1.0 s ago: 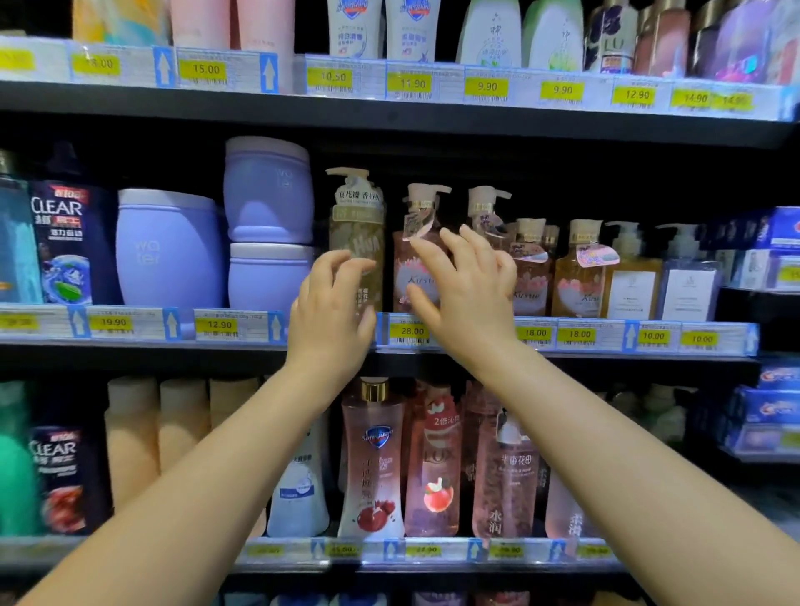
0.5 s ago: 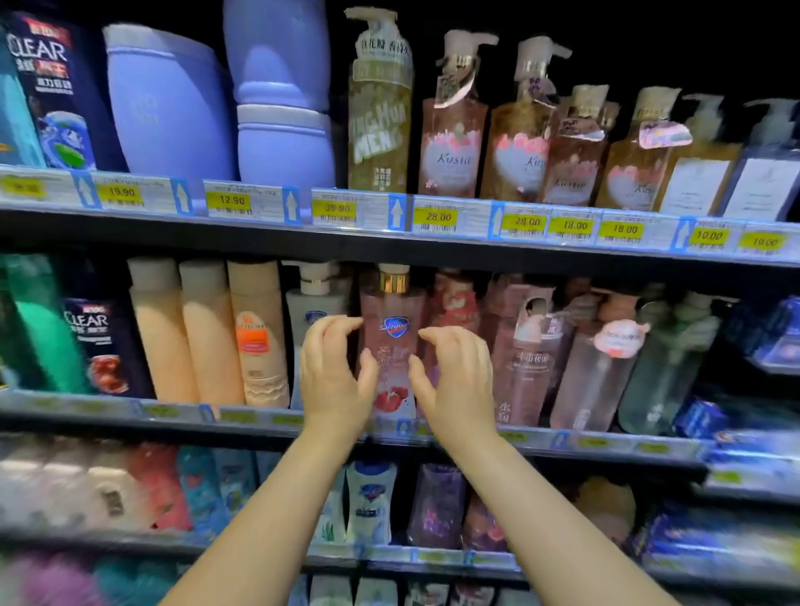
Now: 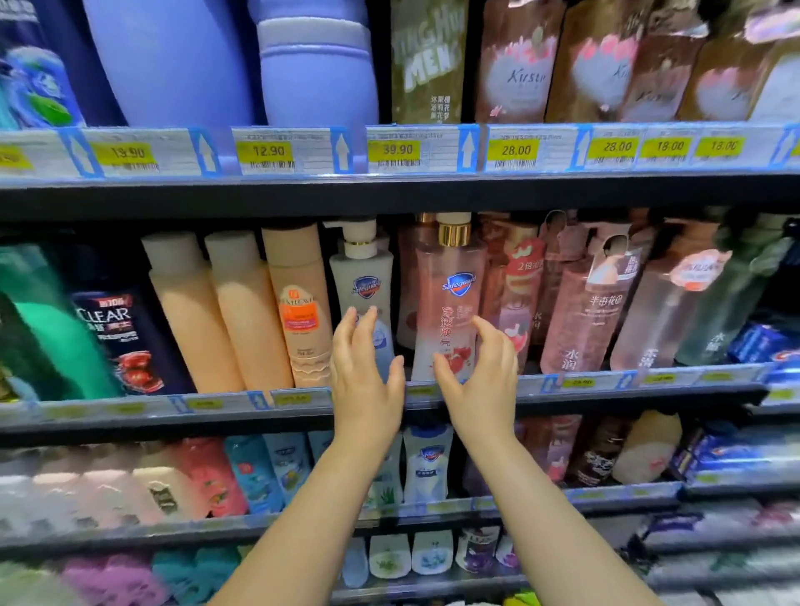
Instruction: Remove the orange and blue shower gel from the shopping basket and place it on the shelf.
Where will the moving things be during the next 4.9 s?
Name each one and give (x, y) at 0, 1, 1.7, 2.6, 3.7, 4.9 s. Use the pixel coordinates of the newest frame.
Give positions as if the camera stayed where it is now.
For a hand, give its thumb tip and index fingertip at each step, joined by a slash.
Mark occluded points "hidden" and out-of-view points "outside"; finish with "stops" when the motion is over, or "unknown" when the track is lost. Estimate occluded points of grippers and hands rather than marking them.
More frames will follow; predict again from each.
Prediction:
pink Lux pump bottle: (510, 300) (510, 300) (510, 300) (514, 290) (517, 292) (535, 297)
pink pump bottle with portrait tag: (588, 306) (588, 306) (588, 306) (592, 300) (577, 293) (578, 295)
pale pink pump bottle with round tag: (666, 302) (666, 302) (666, 302) (666, 302) (666, 302) (681, 293)
green translucent pump bottle: (738, 297) (738, 297) (738, 297) (738, 297) (738, 297) (717, 284)
left hand: (396, 354)/(373, 304) (396, 348)/(372, 291) (438, 358)/(433, 317) (538, 337)/(485, 296) (537, 341)/(484, 294) (678, 350)/(624, 302)
right hand: (437, 355)/(471, 320) (432, 352)/(471, 318) (474, 355)/(487, 352) (569, 350)/(620, 309) (568, 345)/(598, 307) (684, 334)/(737, 310)

